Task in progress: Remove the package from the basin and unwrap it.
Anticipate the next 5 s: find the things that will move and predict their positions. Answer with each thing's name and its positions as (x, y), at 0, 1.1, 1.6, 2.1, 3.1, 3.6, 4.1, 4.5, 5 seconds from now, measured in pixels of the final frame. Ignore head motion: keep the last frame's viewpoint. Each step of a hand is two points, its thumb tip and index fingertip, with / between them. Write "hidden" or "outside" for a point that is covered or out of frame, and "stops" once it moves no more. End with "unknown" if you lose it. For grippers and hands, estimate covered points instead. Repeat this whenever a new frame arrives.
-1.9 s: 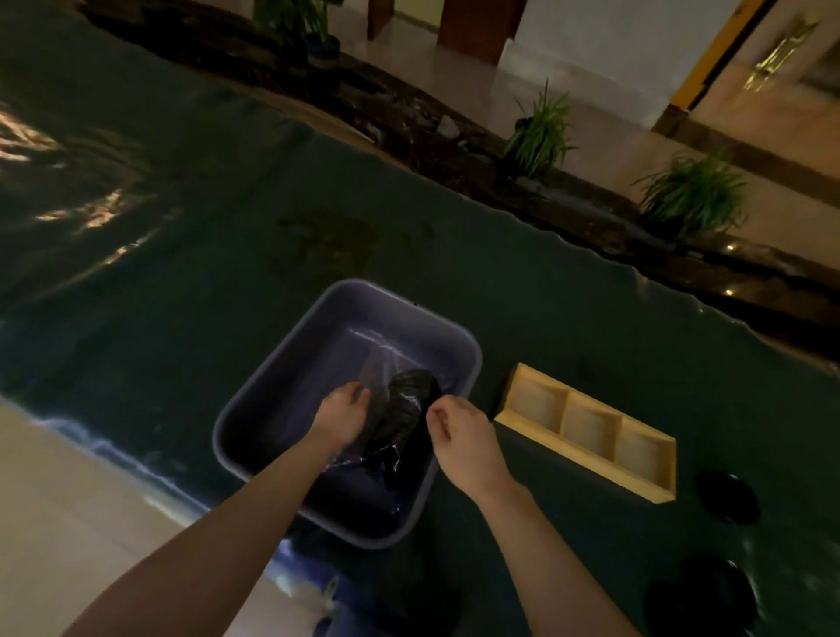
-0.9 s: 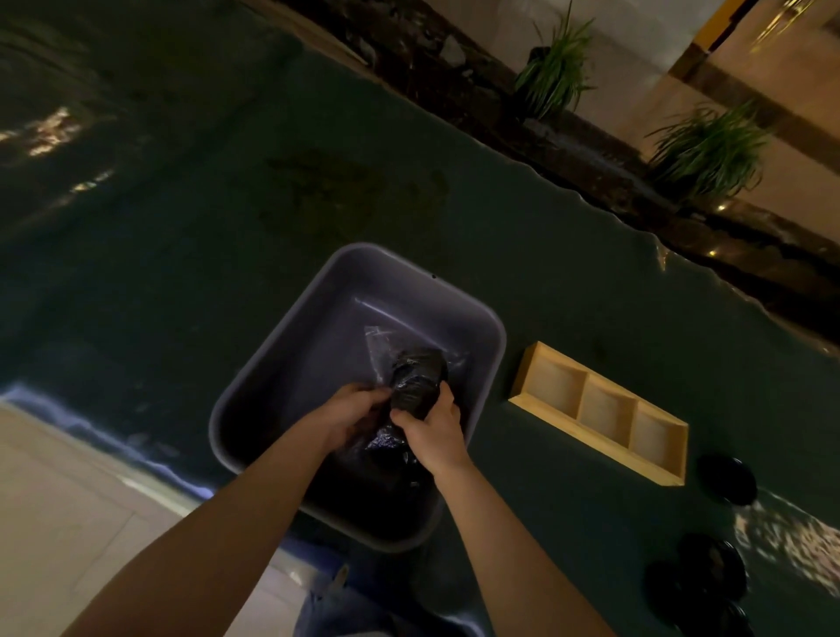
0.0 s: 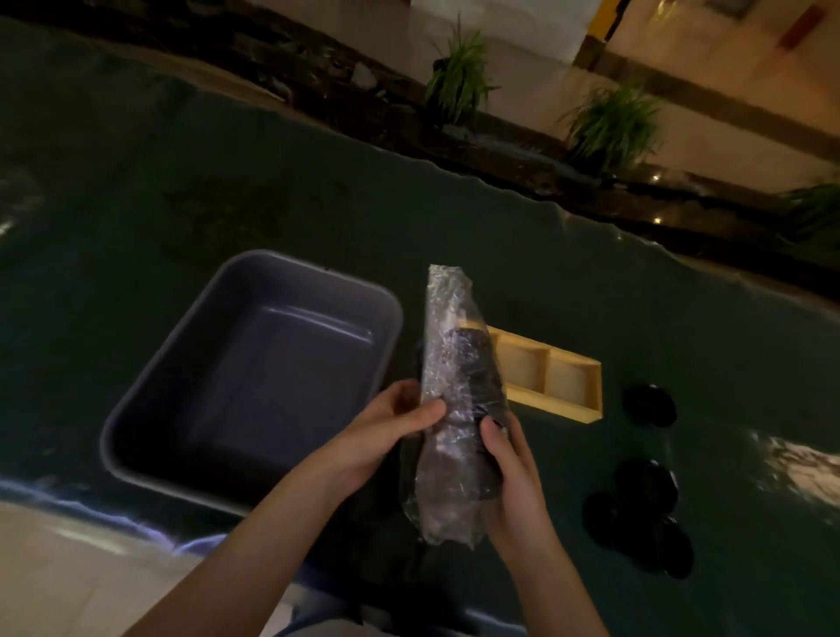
clear plastic bag: (455, 407) (535, 461) (562, 452) (536, 445) (507, 507) (521, 534) (535, 492) (530, 498) (546, 501)
stack of black lids: (462, 410) (568, 487) (571, 465) (544, 458) (538, 496) stops
left hand: (454, 410)/(439, 388) (590, 464)/(525, 416) (587, 442)/(531, 402) (549, 431)/(508, 391) (472, 450)/(459, 442) (551, 483)/(564, 481) (474, 427)/(496, 410) (509, 490)/(487, 493) (500, 517)/(533, 472)
right hand: (473, 422)/(474, 398) (608, 483)/(598, 466) (653, 460)/(637, 463) (583, 473)/(621, 453) (564, 469)/(565, 471) (552, 491)/(543, 491) (669, 508)/(666, 510) (610, 541)/(626, 515) (622, 542)/(650, 506)

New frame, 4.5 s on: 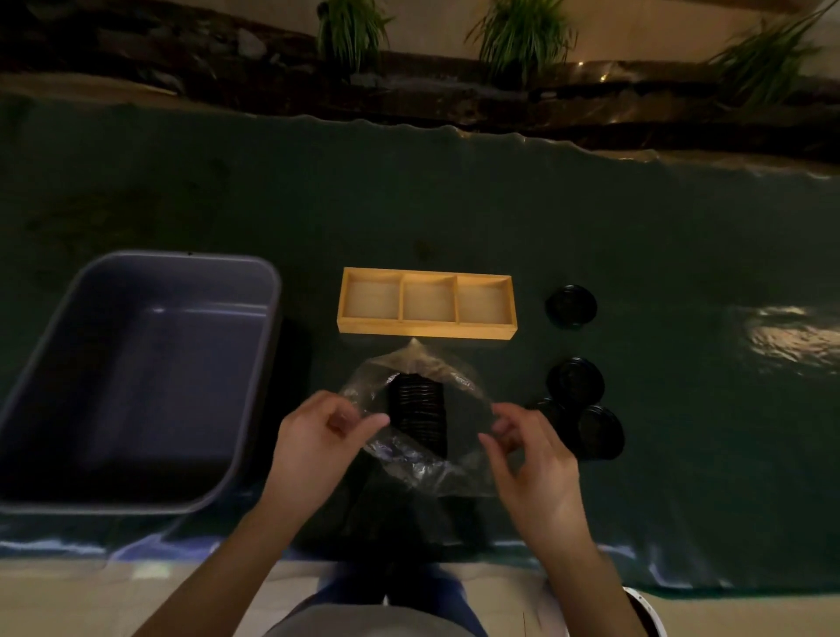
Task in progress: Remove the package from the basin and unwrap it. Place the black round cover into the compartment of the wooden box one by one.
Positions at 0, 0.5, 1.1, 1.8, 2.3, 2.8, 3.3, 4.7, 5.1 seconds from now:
clear plastic bag: (423, 423) (439, 421) (454, 410) (450, 414) (466, 430) (492, 444) (392, 415) (392, 449) (392, 449)
stack of black lids: (417, 418) (417, 418) (417, 418) (412, 413) (426, 415) (430, 411) (484, 423) (422, 415) (428, 404)
left hand: (378, 420)/(358, 429) (378, 448)/(395, 397) (393, 438)/(399, 376) (396, 424)/(403, 371) (367, 404)/(370, 384) (399, 375)/(416, 396) (316, 389)/(314, 420) (419, 425)/(404, 378) (449, 439)/(425, 365)
right hand: (487, 441)/(494, 413) (494, 439)/(512, 398) (411, 461)/(402, 370) (400, 444)/(381, 385) (405, 440)/(404, 381) (412, 460)/(430, 381) (458, 470)/(476, 396) (449, 433)/(486, 346) (442, 408)/(459, 358)

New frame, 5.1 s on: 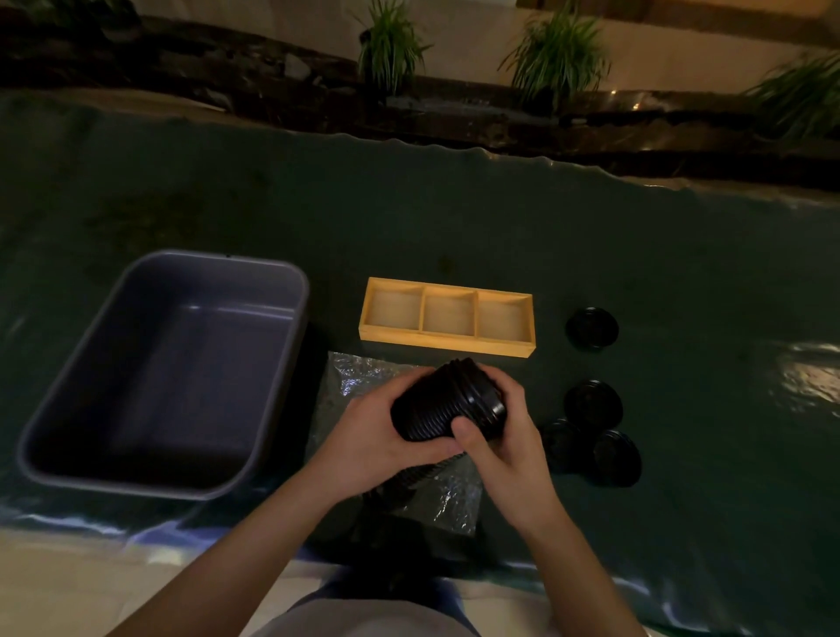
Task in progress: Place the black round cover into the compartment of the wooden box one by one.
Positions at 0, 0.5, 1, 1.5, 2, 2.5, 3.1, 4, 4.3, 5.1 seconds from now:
stack of black lids: (444, 407) (430, 406) (435, 394) (430, 389) (407, 377) (379, 367) (350, 336) (376, 307) (383, 318) (399, 334)
small stack of black lids: hidden hidden hidden hidden hidden (424, 349) (404, 296) (394, 300) stops
left hand: (461, 447)/(442, 373) (437, 446)/(419, 372) (460, 445)/(428, 356) (443, 434)/(423, 352) (418, 424)/(403, 339) (395, 408)/(379, 329) (383, 364)/(346, 301) (409, 343)/(364, 269) (410, 359)/(376, 276) (414, 381)/(388, 290)
right hand: (457, 414)/(475, 368) (445, 399)/(474, 363) (442, 398)/(473, 363) (434, 397)/(464, 345) (405, 389)/(444, 335) (415, 374)/(438, 326) (400, 293)/(416, 281) (371, 329)/(349, 335) (427, 298)/(378, 319) (435, 326)/(439, 297)

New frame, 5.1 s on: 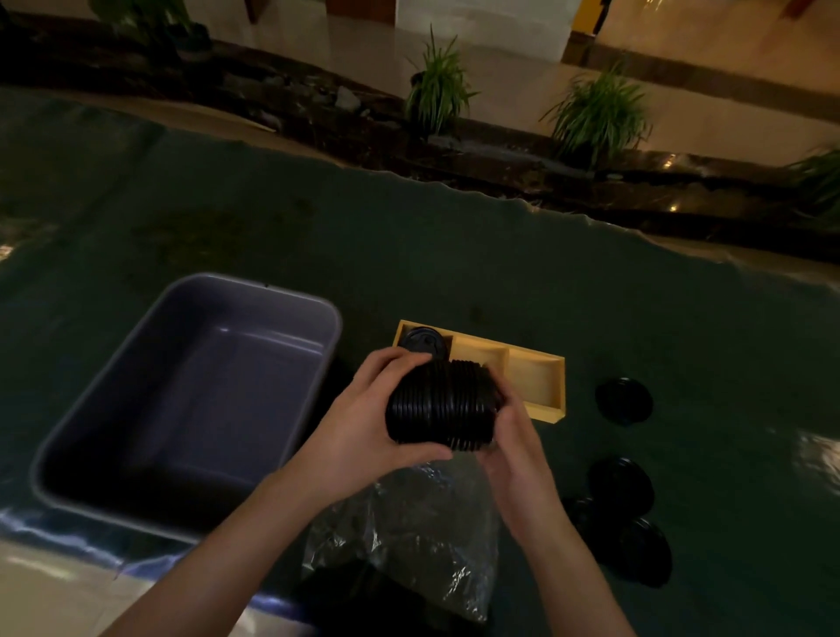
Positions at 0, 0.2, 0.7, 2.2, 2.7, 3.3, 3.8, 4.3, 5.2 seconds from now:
stack of black lids: (440, 405) (452, 406) (442, 393) (415, 392) (509, 394) (533, 416) (549, 376) (534, 376) (534, 376)
small stack of black lids: hidden hidden (490, 389) (476, 364) stops
left hand: (451, 460)/(432, 356) (464, 463)/(444, 358) (467, 438)/(449, 348) (448, 418)/(415, 350) (524, 451)/(505, 355) (519, 404)/(521, 381) (528, 389)/(516, 367) (484, 447)/(484, 434) (589, 508)/(576, 486)
right hand: (482, 406)/(482, 367) (442, 431)/(486, 368) (476, 408)/(505, 366) (488, 355)/(504, 344) (487, 417)/(511, 377) (544, 419)/(546, 404) (558, 379)/(565, 384) (544, 377)/(566, 374) (668, 604)/(672, 610)

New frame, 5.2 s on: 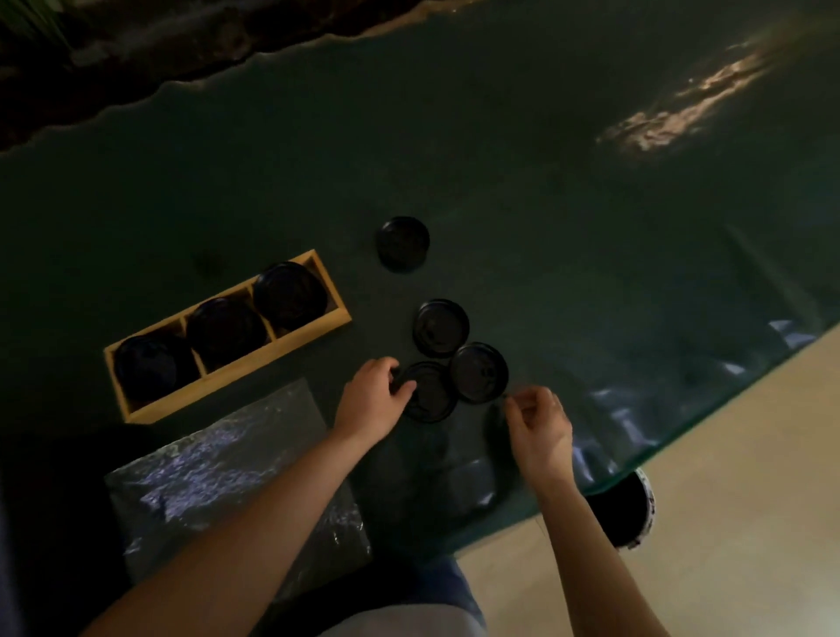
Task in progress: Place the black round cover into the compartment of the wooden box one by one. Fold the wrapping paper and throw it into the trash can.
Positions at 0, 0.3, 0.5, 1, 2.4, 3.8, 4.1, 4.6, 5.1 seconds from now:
clear plastic bag: (230, 493) (230, 493) (230, 493) (230, 493) (230, 493) (230, 493) (230, 493) (230, 493) (227, 514)
black round lid: (427, 391) (429, 394) (415, 397) (395, 388) (306, 366) hidden hidden hidden hidden
black round lid: (478, 372) (478, 373) (476, 376) (426, 387) (309, 365) hidden hidden hidden hidden
black round lid: (441, 327) (441, 327) (441, 327) (441, 327) (401, 244) hidden hidden hidden hidden
left hand: (413, 379)/(398, 365) (411, 380)/(401, 380) (395, 378)/(386, 380) (383, 360)/(389, 358) (295, 361)/(288, 340) (219, 423)/(191, 397) (165, 487)/(153, 469) (140, 547)/(100, 551) (145, 546)/(160, 549)
right hand: (511, 403)/(517, 405) (495, 386)/(511, 390) (491, 384)/(508, 385) (447, 391)/(452, 387) (416, 246)/(429, 244) (266, 359)/(270, 347) (287, 272)/(301, 267) (296, 293)/(328, 277) (298, 468)/(338, 423)

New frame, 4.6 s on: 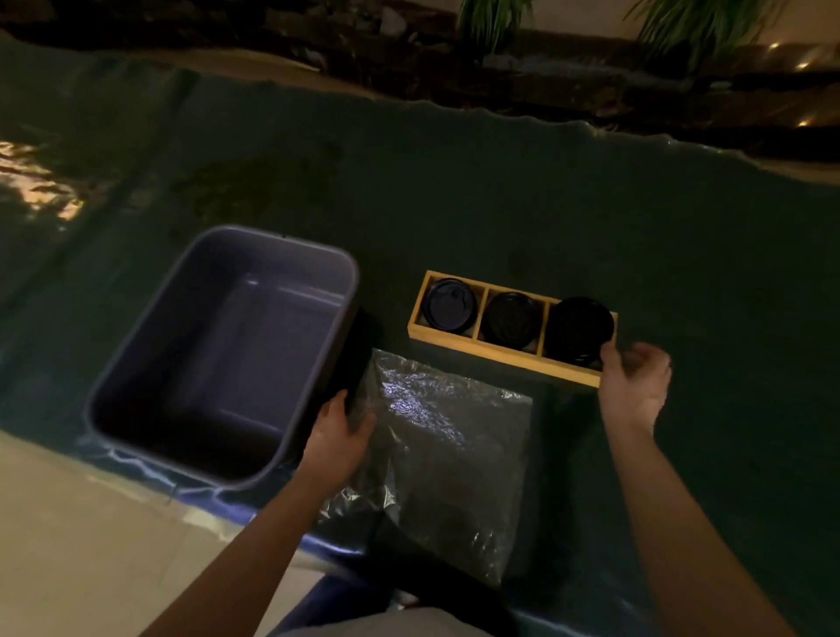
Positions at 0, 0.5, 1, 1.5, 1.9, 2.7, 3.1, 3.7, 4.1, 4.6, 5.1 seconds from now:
clear plastic bag: (433, 460) (442, 450) (465, 391) (498, 305) (476, 329) (497, 277) (493, 258) (493, 319) (504, 311) (508, 298) (472, 328)
left hand: (372, 415)/(344, 392) (379, 418)/(382, 428) (362, 346)/(374, 363) (365, 272)/(374, 292) (361, 240)/(391, 251) (353, 236)/(377, 246) (342, 222)/(365, 226) (320, 186)/(364, 191) (367, 243)/(378, 248) (350, 212)/(365, 226) (437, 176)/(448, 188)
right hand: (607, 343)/(633, 348) (501, 465)/(537, 457) (563, 414)/(549, 442) (657, 329)/(643, 363) (668, 329)/(606, 337) (676, 293)/(666, 267) (682, 307)/(656, 273) (693, 309)/(675, 304) (703, 319)/(706, 263) (686, 322)/(658, 340) (585, 325)/(585, 240)

